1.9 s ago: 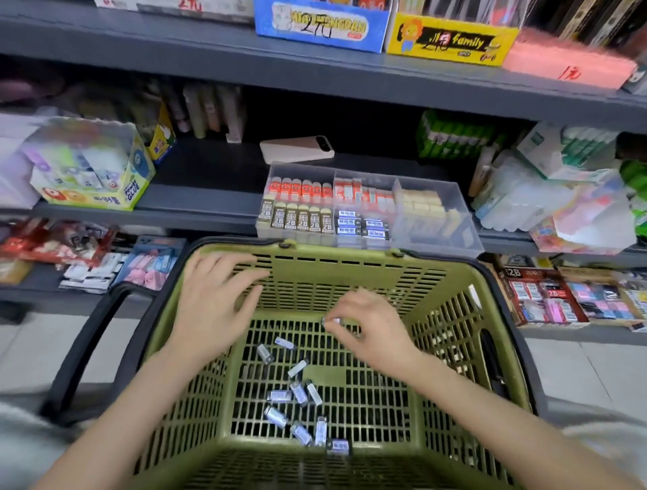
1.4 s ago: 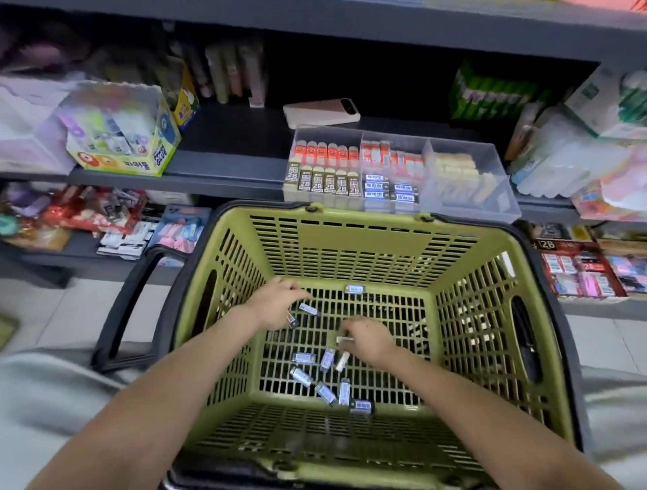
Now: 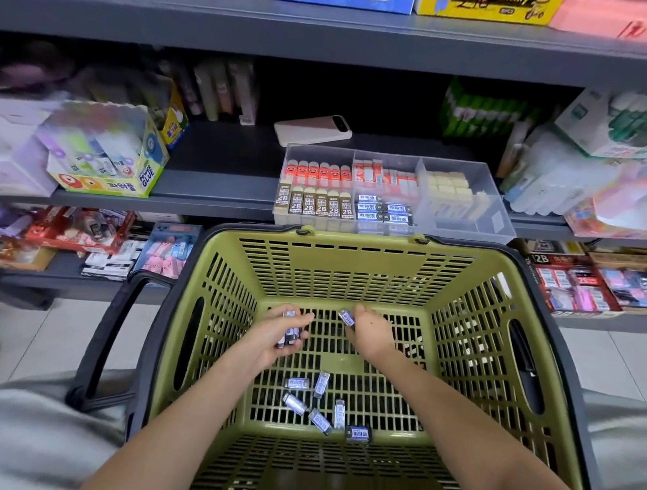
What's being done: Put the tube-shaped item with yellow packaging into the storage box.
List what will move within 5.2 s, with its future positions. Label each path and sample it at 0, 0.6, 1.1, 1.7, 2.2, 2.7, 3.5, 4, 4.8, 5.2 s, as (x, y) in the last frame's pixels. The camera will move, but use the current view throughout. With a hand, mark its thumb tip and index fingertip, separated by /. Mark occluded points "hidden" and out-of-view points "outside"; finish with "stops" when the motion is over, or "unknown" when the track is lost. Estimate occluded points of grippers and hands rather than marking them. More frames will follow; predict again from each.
small blue-labeled eraser: (347, 318) (446, 228) (407, 193) (395, 198) hidden hidden (395, 200) stops
small blue-labeled eraser: (291, 315) (330, 261) (340, 199) (338, 204) (350, 204) (398, 207) hidden hidden hidden hidden
small blue-labeled eraser: (281, 339) (323, 285) (327, 227) (326, 230) (330, 232) (361, 239) (336, 224) (346, 225) (302, 217) (325, 206)
small blue-labeled eraser: (292, 334) (340, 282) (347, 219) (344, 221) (348, 227) (379, 234) (355, 213) (373, 203) hidden hidden
small blue-labeled eraser: hidden hidden hidden hidden hidden hidden hidden hidden (325, 201) (351, 194)
left hand: (317, 320)/(308, 317) (348, 272)/(354, 267) (350, 210)/(357, 196) (348, 214)/(356, 200) (358, 209)/(366, 206) (412, 217)/(399, 228) (361, 207)/(355, 202) (375, 199)/(378, 204) (331, 194)/(329, 187) (347, 187)/(339, 174)
right hand: (349, 324)/(352, 313) (447, 223)/(438, 215) (407, 192)/(403, 186) (419, 205)/(410, 205) (390, 183)/(380, 175) (396, 202)/(390, 189) (415, 195)/(418, 200) (371, 207)/(363, 200) (362, 214)/(362, 217) (347, 200)/(351, 198)

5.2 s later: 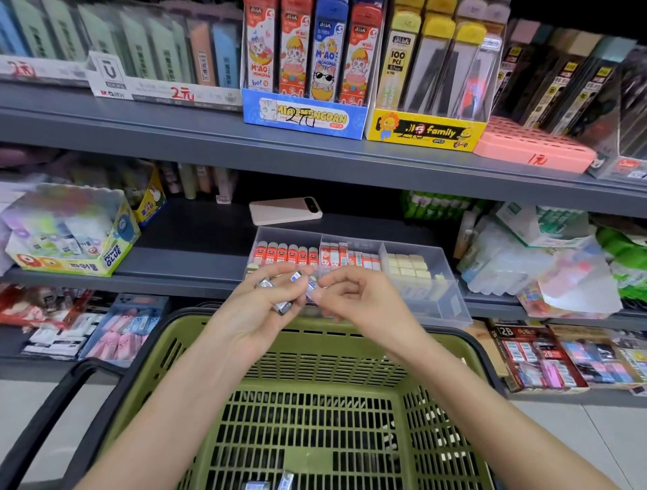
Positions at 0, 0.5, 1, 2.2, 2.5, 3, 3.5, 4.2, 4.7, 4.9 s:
small blue-labeled eraser: (310, 289) (343, 268) (332, 283) hidden hidden hidden hidden hidden hidden hidden
small blue-labeled eraser: (286, 481) (286, 481) (286, 481) (286, 481) (286, 481) (286, 485) (286, 488) (207, 451) (218, 457) (239, 448)
small blue-labeled eraser: (257, 486) (257, 486) (257, 486) (257, 486) (257, 486) (257, 486) (257, 486) outside (275, 431) (279, 433)
small blue-labeled eraser: hidden hidden hidden outside outside outside outside outside (256, 431) (258, 429)
left hand: (307, 282)/(301, 266) (322, 287)/(319, 274) (286, 294)/(294, 280) (277, 317)/(278, 300) (225, 361)/(231, 343) (238, 403)/(247, 380) (246, 402)/(256, 397) (214, 418)/(220, 408) (235, 407)/(246, 421) (258, 402)/(273, 422)
right hand: (308, 293)/(312, 289) (342, 258)/(345, 255) (329, 279)/(323, 280) (345, 276)/(346, 274) (297, 438)/(296, 421) outside/(258, 460) outside/(280, 475) outside/(222, 440) (249, 447)/(259, 418) (244, 443)/(246, 413)

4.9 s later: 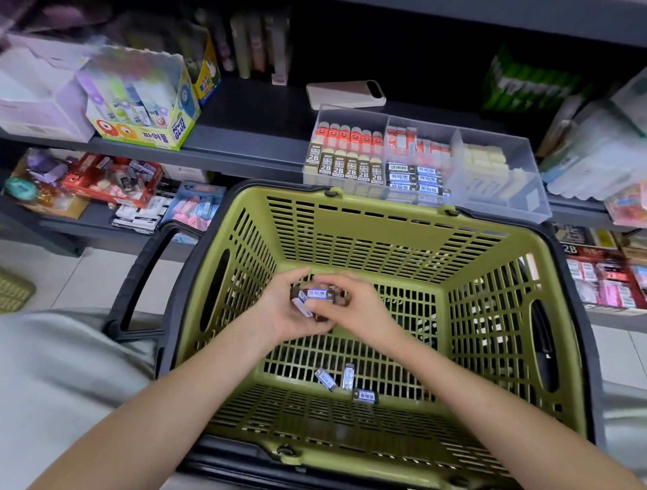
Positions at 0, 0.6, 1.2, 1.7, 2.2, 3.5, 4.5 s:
small blue-labeled eraser: (301, 306) (295, 311) (298, 316) (306, 330) (296, 309) (348, 271) (356, 165)
small blue-labeled eraser: (339, 296) (308, 317) (309, 320) (317, 332) (306, 307) hidden hidden
small blue-labeled eraser: (317, 294) (311, 302) (314, 307) (314, 322) (311, 297) hidden hidden
small blue-labeled eraser: (326, 379) (326, 379) (326, 379) (326, 379) (326, 379) (396, 243) (405, 160)
small blue-labeled eraser: (348, 377) (352, 383) (358, 356) (325, 312) hidden (377, 247) (370, 141)
small blue-labeled eraser: (365, 396) (363, 397) (370, 369) (363, 341) (356, 315) hidden hidden
left hand: (317, 274)/(331, 290) (329, 293)/(328, 300) (332, 300)/(332, 306) (341, 298)/(346, 318) (327, 288)/(329, 295) (381, 252)/(374, 255) (378, 135)/(379, 135)
right hand: (308, 299)/(308, 279) (361, 405)/(341, 374) (373, 383)/(353, 349) (331, 331)/(329, 312) (348, 318)/(354, 313) (373, 243)/(366, 248) (411, 145)/(422, 157)

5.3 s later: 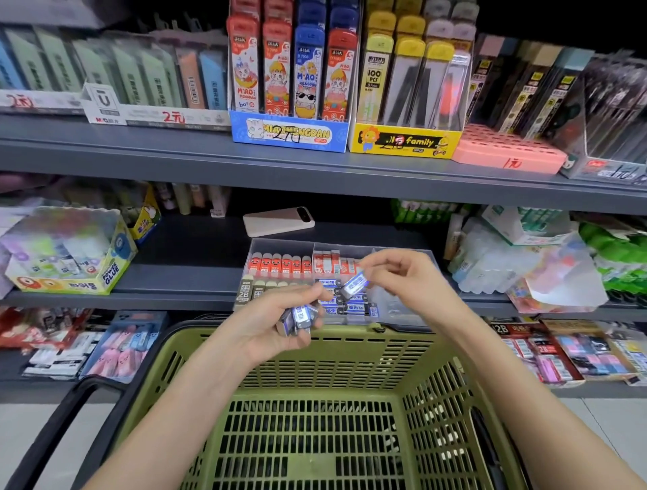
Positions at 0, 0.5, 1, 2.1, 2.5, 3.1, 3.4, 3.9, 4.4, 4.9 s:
small blue-labeled eraser: (288, 322) (279, 324) hidden (271, 312) (270, 312) (278, 309) (292, 316) (307, 307) (283, 304) (300, 305)
small blue-labeled eraser: hidden hidden hidden hidden hidden (297, 310) (309, 316) (321, 301) (305, 298) (324, 291)
small blue-labeled eraser: (302, 316) (293, 315) hidden (288, 295) (289, 297) (299, 294) (313, 301) (354, 270) (355, 291) hidden
small blue-labeled eraser: hidden hidden (316, 309) (369, 288) (358, 295) (354, 294) hidden hidden hidden hidden
left hand: (328, 295)/(334, 303) (314, 291)/(317, 302) (329, 280)/(338, 286) (297, 279)/(311, 280) (299, 282)/(311, 281) (306, 283)/(317, 282) (311, 292)/(327, 288) (333, 285)/(343, 287) (308, 280)/(322, 282) (320, 280)/(338, 279)
right hand: (360, 274)/(355, 268) (365, 298)/(369, 303) (301, 319)/(319, 305) (360, 295)/(368, 290) (349, 298)/(359, 299) (352, 283)/(349, 284) (317, 298)/(315, 282) (356, 277)/(356, 268) (350, 286)/(347, 284) (321, 291)/(325, 302)

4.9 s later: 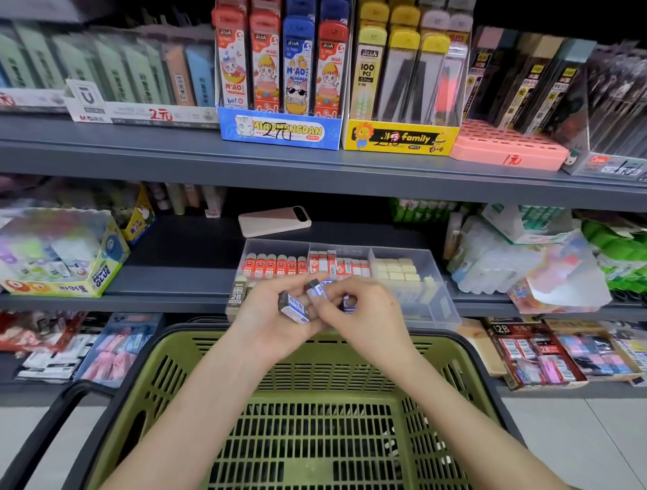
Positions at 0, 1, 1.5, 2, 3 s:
small blue-labeled eraser: (293, 308) (284, 303) (343, 291) (373, 288) hidden
small blue-labeled eraser: (317, 293) (351, 286) hidden hidden hidden
left hand: (314, 282)/(332, 281) (285, 285)/(302, 291) (343, 280)/(354, 278) (352, 332)/(356, 308) (337, 327)/(356, 308)
right hand: (315, 294)/(319, 304) (348, 280)/(351, 283) (343, 281)/(340, 271) (368, 281)/(368, 277) (367, 315)/(371, 300)

